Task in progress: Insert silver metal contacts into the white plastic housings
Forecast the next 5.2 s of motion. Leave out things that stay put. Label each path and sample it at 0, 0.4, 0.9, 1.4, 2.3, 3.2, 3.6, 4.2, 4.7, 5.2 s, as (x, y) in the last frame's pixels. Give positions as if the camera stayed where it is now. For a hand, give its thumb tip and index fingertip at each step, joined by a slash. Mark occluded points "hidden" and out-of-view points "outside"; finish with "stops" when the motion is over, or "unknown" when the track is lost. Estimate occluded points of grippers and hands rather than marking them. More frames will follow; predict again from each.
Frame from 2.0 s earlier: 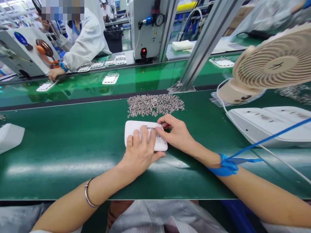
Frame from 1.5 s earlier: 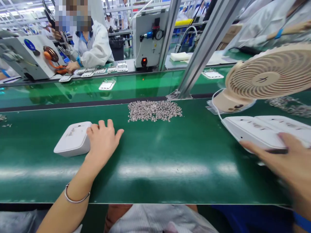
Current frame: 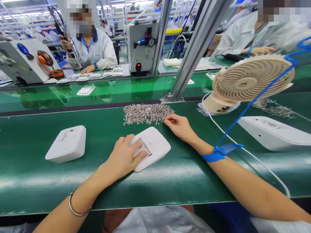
white plastic housing: (148, 148) (146, 144) (138, 142) (137, 144) (137, 144) (138, 145) (138, 145) (77, 145) (61, 142) (61, 142)
white plastic housing: (273, 133) (273, 133) (273, 133) (273, 133) (273, 133) (273, 133) (273, 133) (273, 133) (236, 131) (169, 143)
left hand: (144, 151)/(140, 148) (145, 156)/(144, 158) (144, 157)/(142, 149) (150, 157)/(145, 150) (152, 156)/(146, 147) (150, 156)/(146, 147) (150, 157)/(146, 148) (125, 141)/(118, 127) (132, 145)/(127, 133) (140, 148)/(135, 131)
right hand: (165, 120)/(165, 123) (163, 121)/(160, 119) (162, 123)/(158, 125) (149, 135)/(147, 139) (149, 136)/(147, 140) (152, 139)/(145, 141) (153, 137)/(148, 141) (206, 120)/(237, 111) (226, 137)/(246, 130) (169, 158)/(173, 146)

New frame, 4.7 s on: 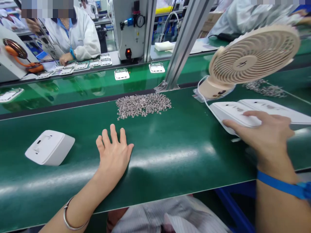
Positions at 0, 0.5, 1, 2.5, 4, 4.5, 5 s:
white plastic housing: (237, 116) (169, 139) (129, 139) (130, 143) (82, 137) (63, 143) (66, 142)
white plastic housing: (277, 110) (277, 110) (277, 110) (277, 110) (277, 110) (273, 124) (237, 117)
left hand: (128, 141)/(122, 129) (137, 144)/(129, 127) (153, 160)/(138, 150) (150, 157)/(139, 137) (97, 135)/(84, 137) (104, 131)/(93, 124) (122, 136)/(116, 121)
right hand: (221, 122)/(240, 112) (168, 151)/(171, 139) (175, 123)/(173, 125) (143, 132)/(141, 137) (194, 110)/(209, 100) (248, 124)/(283, 109) (213, 129)/(231, 113)

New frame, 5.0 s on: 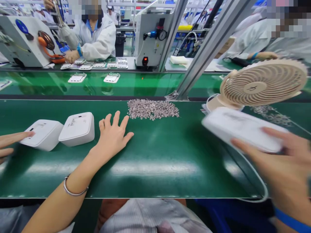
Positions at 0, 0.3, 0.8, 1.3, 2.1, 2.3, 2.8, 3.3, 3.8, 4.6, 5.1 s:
white plastic housing: (243, 130) (169, 140) (153, 160) (137, 140) (138, 141) (138, 141) (139, 140) (139, 140) (125, 133) (29, 121) (29, 119)
white plastic housing: hidden hidden hidden hidden hidden hidden hidden hidden hidden (262, 142) (246, 131)
left hand: (129, 132)/(126, 118) (135, 137)/(135, 122) (166, 205)/(161, 170) (147, 155)/(143, 134) (150, 155)/(143, 137) (150, 155)/(144, 137) (150, 155)/(144, 137) (150, 155)/(145, 136) (134, 147)/(129, 128) (85, 107)/(62, 103) (114, 116)/(104, 101)
right hand: (217, 142)/(237, 130) (172, 153)/(175, 133) (184, 115)/(180, 114) (184, 107)/(180, 108) (149, 133)/(146, 139) (149, 132)/(147, 139) (152, 133)/(149, 137) (154, 138)/(147, 141) (147, 130)/(149, 131) (216, 128)/(232, 120) (222, 146)/(233, 130)

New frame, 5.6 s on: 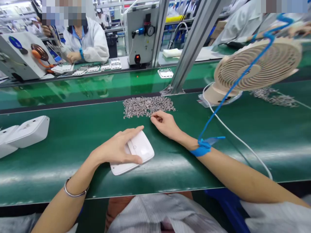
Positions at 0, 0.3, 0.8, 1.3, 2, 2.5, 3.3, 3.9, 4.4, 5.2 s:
white plastic housing: (132, 153) (132, 160) (127, 146) (127, 137) (130, 137) (131, 136) (132, 136) (131, 135) (132, 135) (87, 126)
left hand: (142, 160)/(143, 127) (139, 157)/(146, 135) (136, 140)/(129, 125) (130, 132)/(119, 124) (145, 148)/(133, 133) (144, 147)/(137, 132) (147, 146)/(139, 132) (147, 149)/(138, 132) (145, 148)/(138, 131) (114, 124)/(101, 119)
right hand: (152, 117)/(150, 119) (149, 117)/(145, 118) (151, 117)/(148, 119) (148, 123)/(148, 127) (143, 129)/(141, 134) (143, 128)/(139, 131) (147, 132)/(140, 134) (147, 129)/(142, 129) (143, 129)/(139, 126) (191, 114)/(207, 101)

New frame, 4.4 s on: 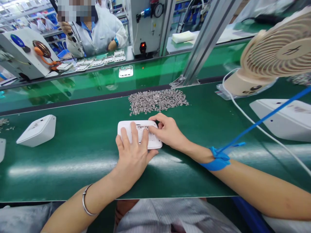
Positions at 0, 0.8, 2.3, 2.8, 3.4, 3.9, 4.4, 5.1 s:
white plastic housing: (139, 135) (91, 125) stops
white plastic housing: (284, 118) (284, 118) (159, 137) (147, 134) (145, 134) (141, 132) (143, 133) (144, 135)
left hand: (154, 148)/(146, 130) (120, 122)/(105, 117) (148, 151)/(146, 124) (157, 157)/(143, 143) (154, 154)/(149, 130) (148, 149)/(143, 131) (149, 148)/(143, 132) (151, 148)/(146, 133)
right hand: (151, 127)/(147, 124) (209, 110)/(231, 93) (183, 109)/(184, 107) (180, 106)/(177, 100) (179, 105)/(175, 107) (182, 102)/(181, 107) (174, 102)/(171, 105) (155, 125)/(155, 129)

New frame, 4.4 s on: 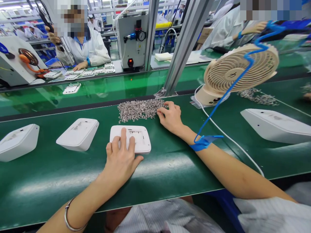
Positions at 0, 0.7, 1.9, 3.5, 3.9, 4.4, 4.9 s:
white plastic housing: (130, 139) (131, 141) (131, 142) (62, 135) (58, 134) stops
white plastic housing: (276, 126) (276, 126) (276, 126) (281, 126) (179, 146) (150, 157) (135, 139)
left hand: (137, 154)/(132, 139) (139, 154)/(135, 140) (146, 157)/(137, 137) (109, 128)/(94, 117) (130, 140)/(125, 128) (139, 150)/(136, 129) (137, 144)/(128, 131)
right hand: (159, 111)/(157, 114) (142, 132)/(142, 136) (144, 138)/(140, 140) (266, 125)/(303, 121) (187, 168)/(199, 151) (174, 115)/(171, 119) (158, 127)/(158, 130)

